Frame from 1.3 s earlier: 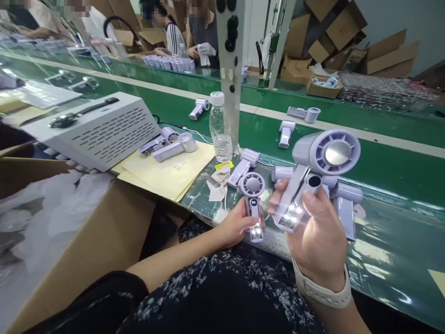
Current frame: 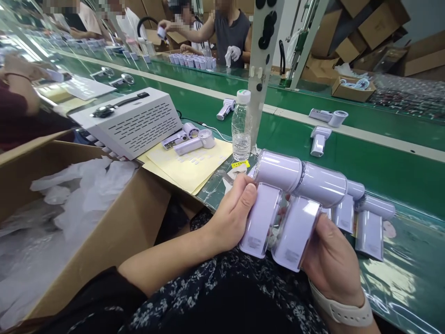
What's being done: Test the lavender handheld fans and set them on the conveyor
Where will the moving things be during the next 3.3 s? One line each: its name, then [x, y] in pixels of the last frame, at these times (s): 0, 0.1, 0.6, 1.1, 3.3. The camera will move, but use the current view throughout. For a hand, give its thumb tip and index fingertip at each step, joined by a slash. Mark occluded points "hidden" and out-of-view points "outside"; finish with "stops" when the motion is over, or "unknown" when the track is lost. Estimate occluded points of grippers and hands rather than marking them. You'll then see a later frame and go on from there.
lavender handheld fan: [270, 195] [270, 195] [273, 194] [269, 194] [261, 210]
lavender handheld fan: [309, 206] [311, 208] [308, 205] [312, 211] [398, 258]
left hand: [257, 185]/[257, 193] [259, 184]/[256, 193] [268, 192]/[271, 191] [272, 198]/[281, 199] [269, 227]/[254, 154]
right hand: [316, 210]/[300, 198] [318, 212]/[300, 203] [318, 207]/[302, 206] [324, 205]/[302, 212] [352, 271]/[367, 215]

